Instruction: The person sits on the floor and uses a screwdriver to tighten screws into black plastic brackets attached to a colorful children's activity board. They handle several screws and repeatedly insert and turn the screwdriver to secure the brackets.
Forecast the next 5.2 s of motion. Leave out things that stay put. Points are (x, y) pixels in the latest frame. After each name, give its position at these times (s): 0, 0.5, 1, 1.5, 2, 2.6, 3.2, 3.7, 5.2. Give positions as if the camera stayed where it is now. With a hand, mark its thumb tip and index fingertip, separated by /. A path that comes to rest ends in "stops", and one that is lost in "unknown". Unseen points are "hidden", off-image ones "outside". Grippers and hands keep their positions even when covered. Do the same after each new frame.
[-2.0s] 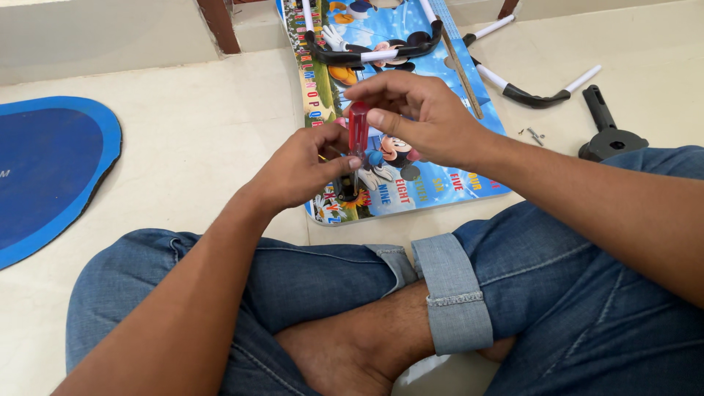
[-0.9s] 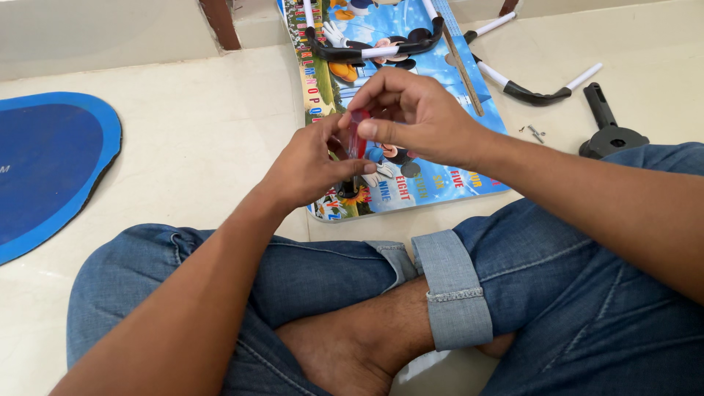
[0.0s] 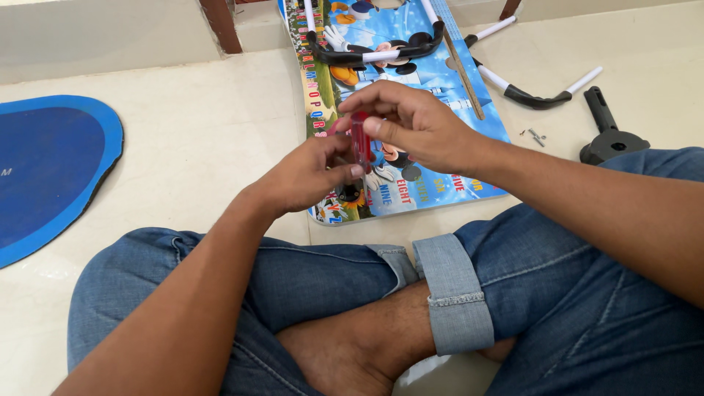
left hand: (361, 171)/(362, 167) (359, 166)/(356, 157) (369, 171)/(360, 134) (362, 170)/(368, 157) (380, 171)/(359, 142) (367, 164)/(358, 151) (375, 165)/(368, 150) (376, 170)/(355, 140) (366, 160)/(357, 115)
right hand: (366, 127)/(344, 108) (369, 128)/(348, 105) (365, 136)/(343, 125) (360, 129)/(338, 125) (360, 138)/(353, 118) (365, 122)/(344, 102) (364, 127)/(359, 110) (367, 128)/(348, 112) (369, 111)/(344, 96)

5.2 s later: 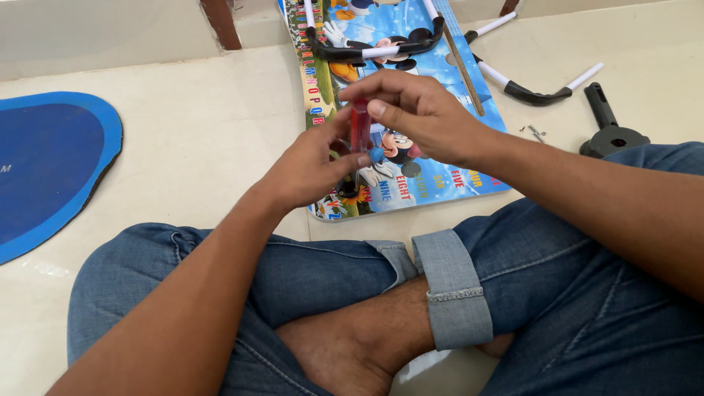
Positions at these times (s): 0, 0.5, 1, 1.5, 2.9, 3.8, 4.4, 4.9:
left hand: (367, 159)/(357, 114) (376, 164)/(374, 143) (373, 165)/(354, 149) (366, 163)/(369, 144) (361, 160)/(369, 144) (372, 158)/(364, 132) (366, 157)/(362, 144) (367, 155)/(366, 145)
right hand: (369, 110)/(344, 95) (365, 118)/(346, 101) (372, 113)/(355, 100) (372, 111)/(353, 93) stops

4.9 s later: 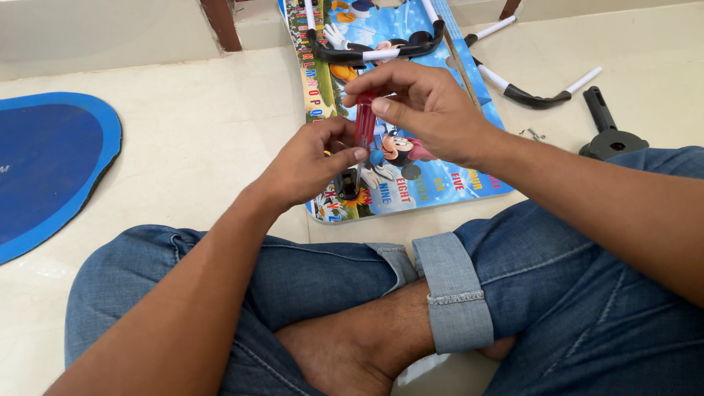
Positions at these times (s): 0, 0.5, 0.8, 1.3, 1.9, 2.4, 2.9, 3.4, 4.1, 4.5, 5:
right hand: (378, 106)/(356, 92) (372, 109)/(355, 97) (374, 104)/(354, 89) (378, 103)/(354, 93) (373, 105)/(354, 89) (364, 116)/(352, 105) (372, 112)/(353, 99) (374, 110)/(354, 100) (369, 105)/(353, 89) (365, 111)/(361, 98) (376, 98)/(354, 90)

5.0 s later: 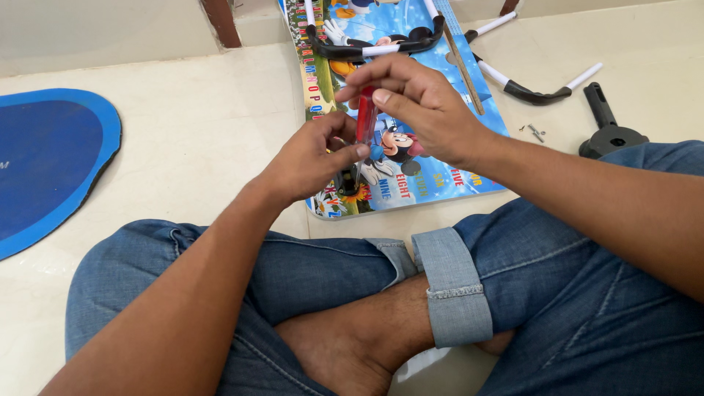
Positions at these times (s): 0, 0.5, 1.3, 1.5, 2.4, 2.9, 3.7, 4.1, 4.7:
red-handled screwdriver: (365, 129) (364, 133) (362, 135) (362, 134) (367, 134) (367, 134) (399, 81) (404, 111) (280, 99)
left hand: (367, 151)/(362, 142) (373, 158)/(365, 150) (373, 154)/(367, 142) (370, 157)/(364, 143) (354, 194)/(358, 180) (356, 194)/(359, 178) (379, 178)/(385, 164) (391, 163)/(403, 166) (338, 118)/(341, 118)
right hand: (377, 97)/(355, 88) (376, 103)/(366, 88) (372, 103)/(357, 94) (375, 101)/(357, 91) (372, 102)/(362, 94) (372, 102)/(360, 89) (408, 65)/(416, 7) (408, 91)/(413, 70) (372, 141)/(364, 160)

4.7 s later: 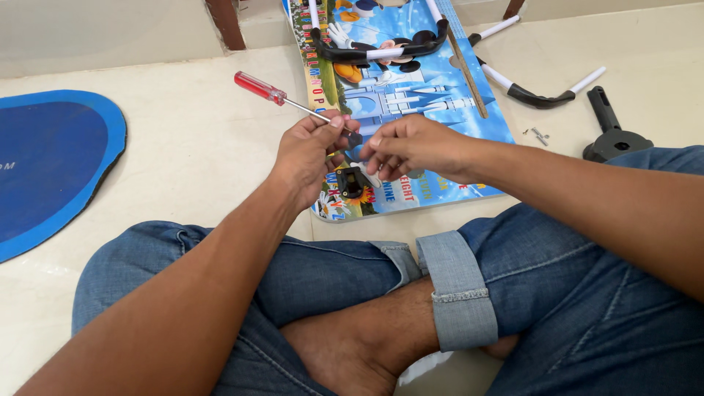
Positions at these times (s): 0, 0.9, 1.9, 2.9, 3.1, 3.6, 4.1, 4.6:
red-handled screwdriver: (282, 99) (280, 100) (259, 109) (252, 107) (254, 105) (253, 102) (261, 97) (372, 78)
small metal screw: (360, 135) (364, 129) (370, 113) hidden hidden hidden hidden hidden
left hand: (339, 119)/(342, 119) (351, 124)/(350, 111) (322, 112)/(332, 111) (317, 116)/(327, 114) (319, 117)/(327, 115) (316, 115)/(326, 116) (319, 121)/(329, 122) (363, 153)/(364, 152)
right hand: (373, 142)/(365, 160) (374, 127)/(368, 137) (377, 118)/(377, 119) (541, 129)/(551, 128) (538, 133)/(548, 132) (532, 131)/(543, 131) (527, 120)/(539, 123) (413, 103)/(396, 87)

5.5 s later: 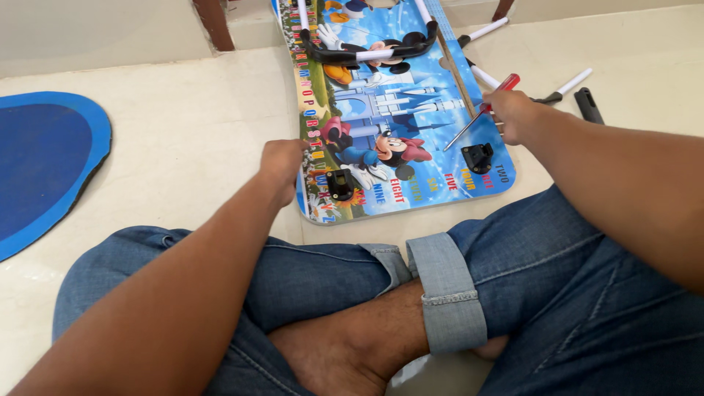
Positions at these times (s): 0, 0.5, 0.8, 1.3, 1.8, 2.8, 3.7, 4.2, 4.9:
red-handled screwdriver: (484, 109) (446, 108) (437, 109) (427, 109) (421, 99) (416, 104) (420, 105) (417, 111) (415, 115)
colorful Mickey Mouse activity board: (387, 103) (337, 108) (330, 110) (326, 102) stops
left hand: (309, 141)/(315, 148) (258, 145)/(249, 154) (248, 145)/(240, 154) (248, 128)/(240, 134) (315, 128)/(305, 99) (405, 170)/(399, 133) (396, 172)/(397, 135) (400, 168)/(399, 140) (410, 115)/(414, 90)
right hand: (484, 97)/(482, 107) (444, 94)/(441, 110) (435, 97)/(430, 112) (429, 95)/(424, 110) (415, 88)/(419, 95) (423, 79)/(424, 64) (429, 80)/(428, 63) (426, 91)/(413, 69) (414, 95)/(400, 75)

